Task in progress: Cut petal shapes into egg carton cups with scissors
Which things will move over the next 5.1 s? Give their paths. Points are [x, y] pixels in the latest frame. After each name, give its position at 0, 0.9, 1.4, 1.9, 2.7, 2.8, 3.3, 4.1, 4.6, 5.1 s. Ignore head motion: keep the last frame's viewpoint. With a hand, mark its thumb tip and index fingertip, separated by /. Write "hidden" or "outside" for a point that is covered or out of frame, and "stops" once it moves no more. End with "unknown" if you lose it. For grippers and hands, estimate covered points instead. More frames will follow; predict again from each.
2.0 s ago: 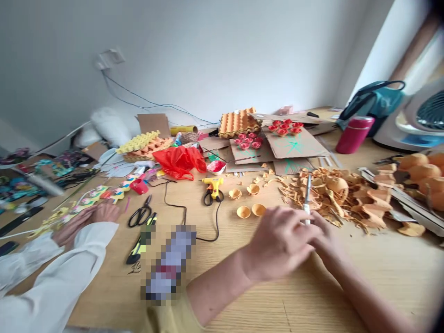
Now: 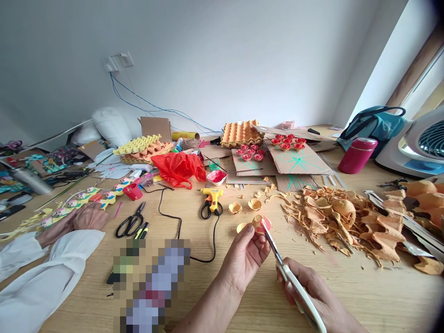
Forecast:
white-handled scissors: [284, 269] [283, 268] [284, 270] [281, 274] [307, 242] [309, 242] [313, 239] [280, 263] stops
red-stained egg carton cup: [262, 225] [260, 225] [259, 227] [249, 218] [283, 256] [284, 254] [283, 240] [254, 218] [261, 221] [262, 223]
left hand: [255, 226]/[257, 230] [275, 235]/[267, 236] [276, 236]/[268, 237] [252, 225]/[251, 226] [280, 244]/[281, 254] [280, 245]/[284, 252] [281, 248]/[281, 248] [253, 226]/[253, 227] [259, 231]/[259, 232] [262, 233]/[261, 235]
right hand: [281, 280]/[287, 294] [280, 278]/[288, 295] [281, 279]/[286, 294] [277, 283]/[284, 298] [292, 259]/[289, 246] [295, 257]/[291, 246] [298, 255]/[294, 243] [276, 279]/[278, 280] [278, 279]/[278, 281] [277, 278]/[275, 276]

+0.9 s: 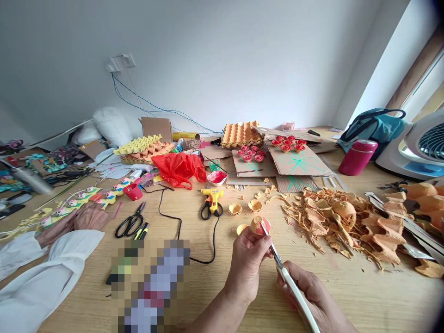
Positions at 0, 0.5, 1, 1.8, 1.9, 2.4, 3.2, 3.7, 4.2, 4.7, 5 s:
white-handled scissors: [283, 270] [284, 272] [281, 276] [307, 244] [310, 244] [313, 241] [280, 264] stops
red-stained egg carton cup: [260, 227] [259, 228] [249, 219] [283, 257] [284, 255] [284, 241] [255, 219] [261, 222] [263, 224] [266, 226] [266, 227]
left hand: [275, 237]/[267, 237] [276, 237]/[268, 239] [252, 226]/[251, 227] [280, 245]/[281, 256] [280, 247]/[285, 253] [281, 250]/[281, 249] [253, 227]/[253, 228] [259, 232]/[259, 233] [263, 234]/[261, 236] [264, 237]/[264, 239] [265, 238]/[265, 239]
right hand: [280, 280]/[288, 297] [281, 280]/[286, 296] [277, 285]/[284, 300] [292, 261]/[289, 247] [295, 259]/[291, 248] [298, 257]/[294, 245] [276, 281]/[278, 282] [278, 281]/[278, 283] [277, 280]/[275, 278] stops

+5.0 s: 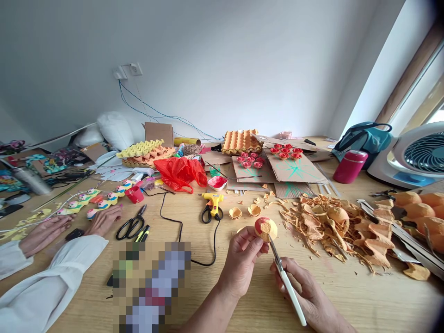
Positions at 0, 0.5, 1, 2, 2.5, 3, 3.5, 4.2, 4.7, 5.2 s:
red-stained egg carton cup: [266, 228] [265, 228] [261, 229] [260, 230] [251, 220] [248, 221] [257, 230] [260, 227] stops
left hand: [265, 238]/[264, 240] [263, 236]/[264, 238] [273, 238]/[266, 239] [273, 238]/[266, 237] [251, 228]/[253, 228] [240, 222]/[242, 227] [248, 226]/[253, 230] [264, 238]/[263, 238] [266, 242]/[265, 239] [268, 242]/[267, 240]
right hand: [276, 281]/[273, 277] [278, 279]/[280, 287] [277, 279]/[280, 290] [277, 281]/[282, 293] [272, 286]/[278, 294] [277, 288]/[276, 295] [275, 288]/[276, 294] [278, 280]/[284, 292] [278, 281]/[280, 288] [277, 281]/[279, 288]

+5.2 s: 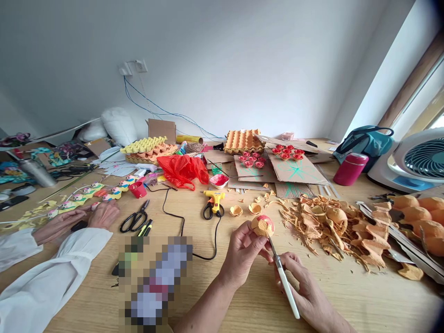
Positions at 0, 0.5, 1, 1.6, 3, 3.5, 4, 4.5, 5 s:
white-handled scissors: [279, 265] [279, 265] [279, 265] [279, 266] [279, 267] [279, 265] [282, 252] [302, 241] [310, 241]
red-stained egg carton cup: [263, 226] [263, 225] [263, 226] [263, 226] [257, 227] [263, 221] [255, 223] [274, 249] [285, 251]
left hand: [268, 237]/[267, 236] [269, 237]/[267, 235] [269, 237]/[267, 238] [270, 237]/[267, 237] [273, 233]/[268, 236] [267, 232]/[265, 232] [253, 225]/[251, 227] [274, 240]/[271, 246] [287, 259]/[287, 256]
right hand: [276, 276]/[277, 282] [276, 276]/[274, 279] [276, 276]/[275, 279] [276, 275]/[275, 281] [276, 273]/[283, 286] [275, 274]/[281, 286] [279, 266]/[273, 260] [291, 255]/[286, 242] [296, 251]/[292, 241]

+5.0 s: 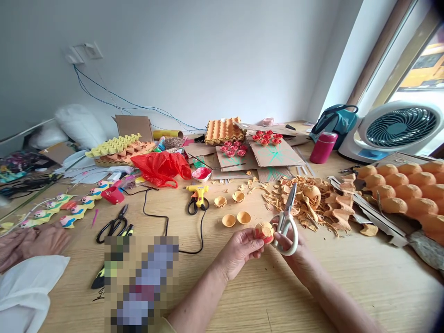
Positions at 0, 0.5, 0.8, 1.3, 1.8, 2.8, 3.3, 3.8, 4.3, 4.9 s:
white-handled scissors: [287, 220] [269, 234] [261, 240] [259, 246] stops
red-stained egg carton cup: [264, 233] [241, 212] [231, 207] [232, 209] [237, 212] stops
left hand: [266, 241]/[267, 237] [241, 219]/[240, 218] [230, 214]/[232, 210] [231, 214]/[234, 214] [236, 217]/[238, 217] [237, 217]/[239, 216] stops
right hand: [274, 232]/[272, 222] [264, 244]/[264, 245] [258, 253]/[263, 257] [256, 259]/[260, 262] [257, 258]/[259, 261] [257, 255]/[263, 264] stops

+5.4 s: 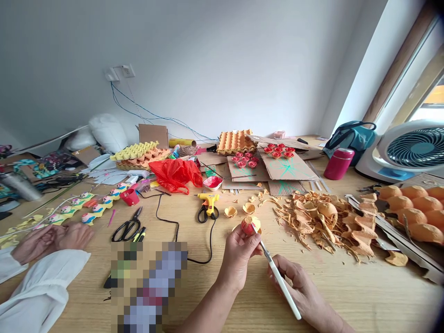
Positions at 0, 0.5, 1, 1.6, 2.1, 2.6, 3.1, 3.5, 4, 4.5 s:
white-handled scissors: [272, 265] [272, 266] [271, 268] [289, 246] [283, 249] [279, 250] [278, 251] [281, 228] [290, 228] [293, 225]
red-stained egg carton cup: [251, 226] [249, 227] [240, 219] [219, 218] [224, 224] [228, 231] [222, 228] stops
orange egg carton cup: hidden hidden hidden [239, 231] [239, 231] [239, 231] [242, 234] [245, 234] [274, 241] [275, 235]
left hand: [262, 233]/[257, 233] [262, 232]/[257, 232] [246, 224]/[242, 222] [222, 221]/[223, 224] [222, 228]/[227, 229] [225, 235]/[232, 233] [240, 241]/[242, 241] [253, 237]/[252, 240] [270, 250]/[270, 250] [214, 206]/[213, 211]
right hand: [269, 270]/[277, 285] [269, 272]/[277, 285] [267, 277]/[276, 289] [286, 251]/[283, 261] [280, 258]/[276, 263] [277, 260]/[278, 269] [275, 264]/[278, 267] [278, 241]/[280, 242] [282, 239]/[277, 235] [281, 238]/[281, 231]

